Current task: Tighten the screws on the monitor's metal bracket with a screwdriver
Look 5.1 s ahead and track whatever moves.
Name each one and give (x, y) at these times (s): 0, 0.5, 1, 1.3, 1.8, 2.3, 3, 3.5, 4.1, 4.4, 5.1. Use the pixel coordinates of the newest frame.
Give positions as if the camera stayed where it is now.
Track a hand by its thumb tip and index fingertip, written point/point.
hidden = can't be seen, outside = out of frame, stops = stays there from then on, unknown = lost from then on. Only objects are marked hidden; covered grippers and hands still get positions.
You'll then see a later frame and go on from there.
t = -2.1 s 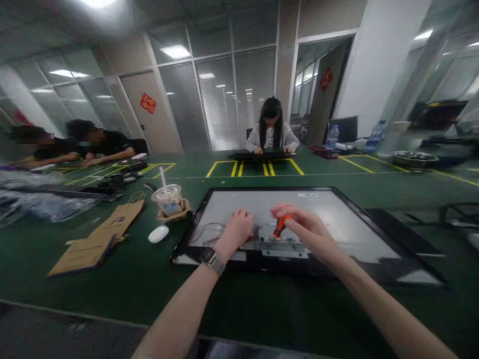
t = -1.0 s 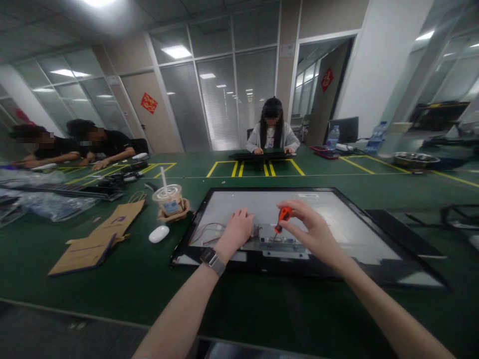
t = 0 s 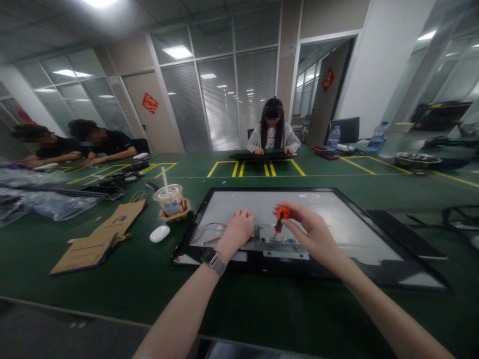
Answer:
right hand: (284, 220)/(275, 207) (291, 215)/(276, 209) (289, 214)/(281, 210) (288, 217)/(280, 216) (288, 217)/(279, 214) (289, 215)/(281, 207) (283, 222)/(281, 216) (290, 214)/(279, 211) (291, 212)/(279, 208) (289, 218)/(280, 213) (287, 216)/(282, 210)

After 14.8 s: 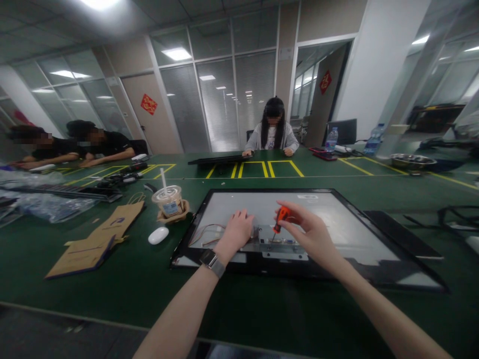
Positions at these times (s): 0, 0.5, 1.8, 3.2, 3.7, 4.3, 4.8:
orange and black screwdriver: (278, 224) (298, 218) (301, 221) stops
right hand: (281, 221)/(275, 204) (297, 210)/(298, 194) (306, 201)/(297, 203) (306, 201)/(296, 207) (303, 204)/(296, 208) (299, 207)/(295, 207) (297, 208)/(293, 207)

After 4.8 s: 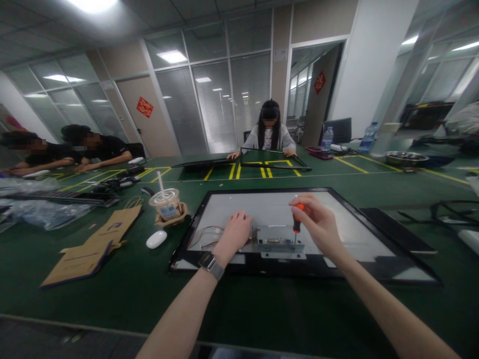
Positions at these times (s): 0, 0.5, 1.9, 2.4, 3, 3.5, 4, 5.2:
right hand: (294, 208)/(290, 207) (303, 202)/(290, 203) (301, 207)/(286, 200) (303, 206)/(287, 202) (292, 208)/(289, 203) (294, 207)/(287, 204) (294, 207)/(286, 203) (289, 211)/(289, 210)

